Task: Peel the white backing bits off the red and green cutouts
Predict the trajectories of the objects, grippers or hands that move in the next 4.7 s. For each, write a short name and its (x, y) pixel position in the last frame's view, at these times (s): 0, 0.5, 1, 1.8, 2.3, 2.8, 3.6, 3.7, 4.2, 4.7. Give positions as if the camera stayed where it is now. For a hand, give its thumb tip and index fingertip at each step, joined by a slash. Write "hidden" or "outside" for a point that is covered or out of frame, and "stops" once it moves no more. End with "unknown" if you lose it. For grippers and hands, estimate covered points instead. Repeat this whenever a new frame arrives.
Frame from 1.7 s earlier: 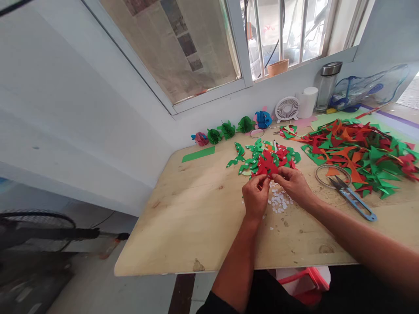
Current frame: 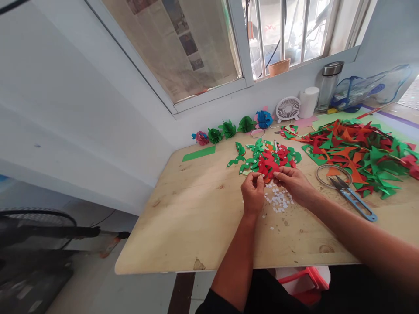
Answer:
left hand: (262, 177)/(265, 179) (264, 182)/(267, 183) (264, 180)/(266, 179) (264, 173)/(265, 176) (268, 180)/(265, 180) (271, 181)/(269, 182) (261, 177)/(261, 176) (263, 177)/(262, 176) (250, 177)/(249, 176) (254, 189)/(251, 190)
right hand: (272, 174)/(275, 178) (274, 173)/(276, 177) (274, 173)/(276, 177) (273, 173)/(275, 177) (272, 176)/(273, 179) (274, 178)/(276, 181) (271, 184)/(271, 186) (272, 183)/(273, 186) (278, 171)/(278, 172) (276, 173)/(276, 173)

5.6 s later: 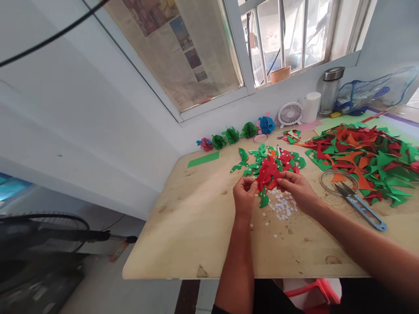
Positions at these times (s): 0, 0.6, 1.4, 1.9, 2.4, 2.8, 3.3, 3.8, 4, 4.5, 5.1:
red paper cutout with white dots: (268, 174) (269, 174) (268, 176) (269, 177) (266, 178) stops
left hand: (257, 183)/(256, 185) (270, 186)/(274, 183) (270, 183)/(265, 185) (263, 181)/(262, 182) (260, 182)/(259, 185) (260, 182)/(259, 184) stops
right hand: (276, 180)/(276, 182) (276, 180)/(276, 181) (275, 181)/(274, 181) (276, 179)/(277, 181) (272, 184)/(273, 187) (271, 189)/(270, 191) (271, 189)/(271, 191) (270, 189)/(271, 191) (270, 189)/(271, 191) (270, 189)/(270, 190) (269, 189)/(268, 185)

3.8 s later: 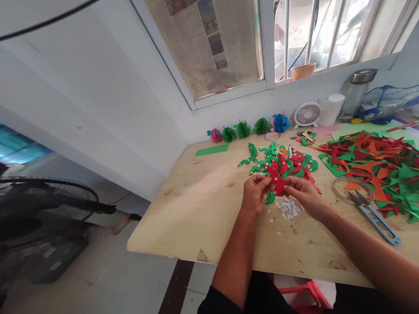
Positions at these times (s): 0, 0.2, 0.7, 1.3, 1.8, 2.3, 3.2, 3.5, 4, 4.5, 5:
left hand: (273, 178)/(267, 181) (273, 178)/(268, 181) (274, 177)/(267, 179) (273, 176)/(267, 179) (276, 179)/(273, 180) (284, 184)/(282, 174) (283, 184)/(283, 176) (284, 185)/(283, 177) (287, 183)/(286, 179) (278, 178)/(277, 180) (268, 175)/(270, 181)
right hand: (280, 187)/(280, 190) (280, 187)/(281, 189) (280, 187)/(280, 189) (280, 187)/(278, 183) (282, 181)/(282, 179) (285, 181)/(286, 182) (285, 181)/(286, 184) (285, 180)/(286, 183) (281, 184)/(284, 191) (280, 187)/(281, 191) (280, 187)/(284, 194)

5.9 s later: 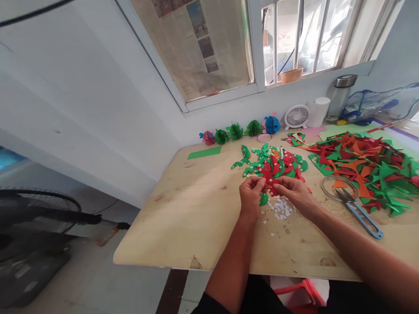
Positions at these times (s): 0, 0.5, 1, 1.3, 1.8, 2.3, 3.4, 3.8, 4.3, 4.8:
red paper cutout with white dots: (270, 179) (271, 179) (270, 178) (270, 178) (270, 177) (276, 173) (277, 173) (279, 172) (275, 173) (274, 173)
left hand: (266, 178)/(264, 182) (269, 180)/(266, 182) (270, 181)/(267, 182) (268, 181)/(265, 181) (268, 179)/(265, 181) (281, 190)/(278, 182) (276, 187)/(277, 182) (279, 187)/(275, 180) (276, 182)/(278, 185) (275, 183)/(275, 187)
right hand: (271, 185)/(273, 189) (272, 185)/(274, 193) (272, 186)/(276, 193) (271, 189)/(272, 194) (272, 184)/(272, 193) (279, 177)/(278, 185) (278, 178)/(278, 181) (280, 177)/(278, 180) (278, 180)/(276, 183) (279, 178)/(278, 179)

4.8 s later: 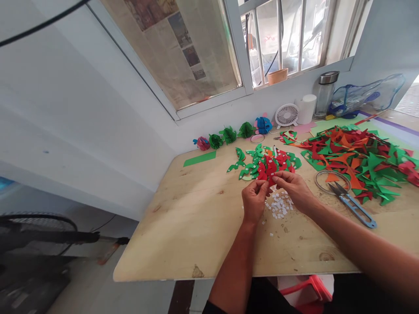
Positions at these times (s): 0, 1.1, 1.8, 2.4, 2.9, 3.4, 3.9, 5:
red paper cutout with white dots: (268, 173) (271, 172) (271, 174) (269, 173) (267, 176) (266, 179) (266, 179) (264, 185)
left hand: (269, 183)/(270, 186) (273, 187)/(271, 183) (274, 188)/(273, 181) (269, 186)/(266, 180) (268, 185)/(269, 182) (268, 185)/(269, 184) (265, 185)/(268, 186) (262, 180)/(257, 175)
right hand: (272, 178)/(272, 179) (276, 175)/(276, 175) (274, 177)/(275, 176) (272, 178)/(272, 180) (271, 185)/(269, 189) (272, 187)/(269, 190) (271, 187)/(269, 191) (267, 190)/(268, 197)

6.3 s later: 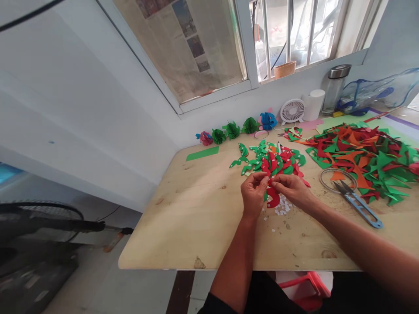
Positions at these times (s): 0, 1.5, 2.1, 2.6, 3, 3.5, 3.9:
red paper cutout with white dots: (271, 192) (276, 193) (276, 193) (276, 193) (276, 194) (277, 188) (278, 186)
left hand: (268, 178)/(267, 175) (272, 182)/(275, 178) (270, 180)/(273, 180) (269, 180)/(271, 180) (267, 178)/(267, 180) (261, 178)/(265, 183) (266, 180)/(268, 180)
right hand: (271, 184)/(277, 192) (274, 181)/(271, 186) (273, 183)/(270, 188) (273, 183)/(270, 188) (272, 182)/(271, 188) (275, 175)/(274, 181) (277, 173)/(276, 178)

